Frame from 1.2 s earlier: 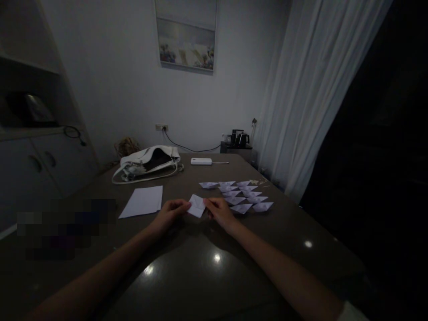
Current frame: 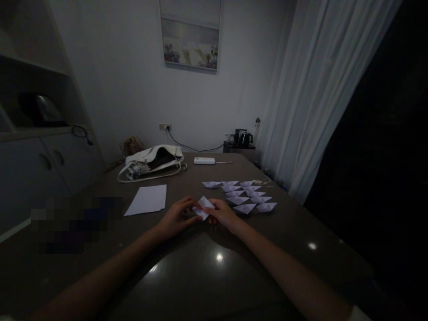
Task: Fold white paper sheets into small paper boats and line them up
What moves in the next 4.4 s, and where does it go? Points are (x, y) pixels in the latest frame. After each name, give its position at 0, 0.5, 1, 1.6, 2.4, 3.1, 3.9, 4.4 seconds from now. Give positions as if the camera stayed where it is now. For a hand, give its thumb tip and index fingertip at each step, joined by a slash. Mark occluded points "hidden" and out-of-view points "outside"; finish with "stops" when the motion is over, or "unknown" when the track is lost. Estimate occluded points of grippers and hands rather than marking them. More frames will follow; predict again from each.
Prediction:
left hand: (202, 218)/(202, 211) (202, 221)/(202, 214) (201, 216)/(201, 214) (202, 222)/(200, 212) (198, 205)/(195, 209) (196, 202)/(194, 206) (197, 202)/(192, 203) (195, 200)/(191, 202)
right hand: (202, 209)/(202, 209) (202, 209)/(202, 213) (201, 205)/(202, 215) (206, 207)/(204, 197) (202, 205)/(203, 202) (206, 200)/(210, 202) stops

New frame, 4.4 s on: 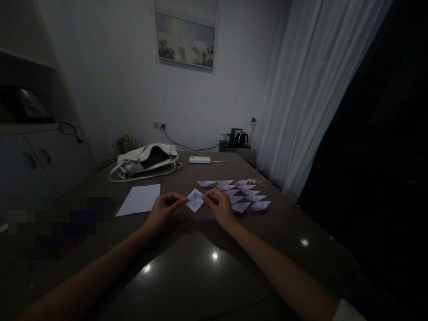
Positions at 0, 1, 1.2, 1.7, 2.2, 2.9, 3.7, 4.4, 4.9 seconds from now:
folded white paper: (195, 201) (195, 206) (195, 209) (196, 214) (196, 212) (198, 216) (200, 210) (199, 212) (198, 217)
left hand: (189, 200)/(185, 202) (192, 201)/(189, 204) (194, 203)/(193, 204) (195, 208)/(197, 205) (194, 209)/(195, 202) (197, 215)/(198, 215) (196, 208)/(197, 207) (196, 210)/(197, 211) (198, 214)/(193, 219)
right hand: (202, 196)/(205, 198) (198, 202)/(199, 200) (197, 204)/(199, 205) (195, 208)/(198, 204) (197, 204)/(199, 206) (195, 207)/(196, 208) (199, 201)/(202, 202) (197, 203)/(202, 197) (193, 208)/(198, 201)

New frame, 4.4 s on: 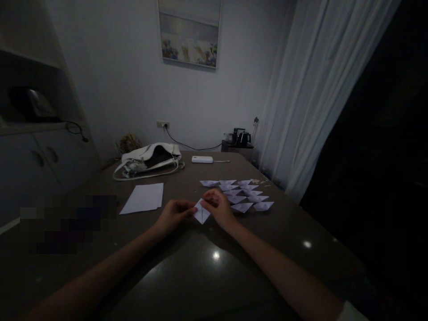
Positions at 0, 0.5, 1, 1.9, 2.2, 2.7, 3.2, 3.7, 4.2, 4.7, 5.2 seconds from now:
left hand: (198, 210)/(200, 210) (201, 214)/(196, 218) (199, 207)/(192, 212) (197, 208)/(194, 209) (199, 206)/(198, 206) (199, 211)/(197, 213) (197, 203)/(192, 211) (197, 206)/(193, 212) (197, 206)/(192, 213) (197, 203)/(190, 212) (196, 205)/(194, 198)
right hand: (200, 203)/(205, 197) (196, 208)/(200, 200) (200, 203)/(199, 202) (200, 204)/(199, 203) (200, 202)/(200, 204) (198, 206)/(198, 208) (201, 202)/(203, 207) (198, 207)/(199, 212) (199, 202)/(204, 212) (204, 196)/(209, 208) (203, 201)/(201, 200)

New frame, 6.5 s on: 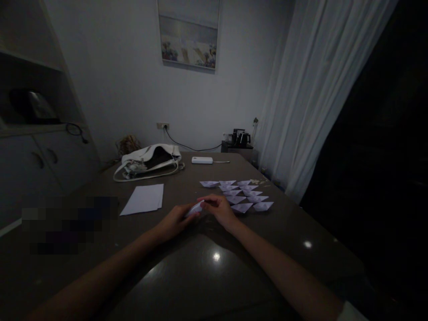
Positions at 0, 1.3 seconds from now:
left hand: (200, 214)/(203, 208) (200, 208)/(199, 226)

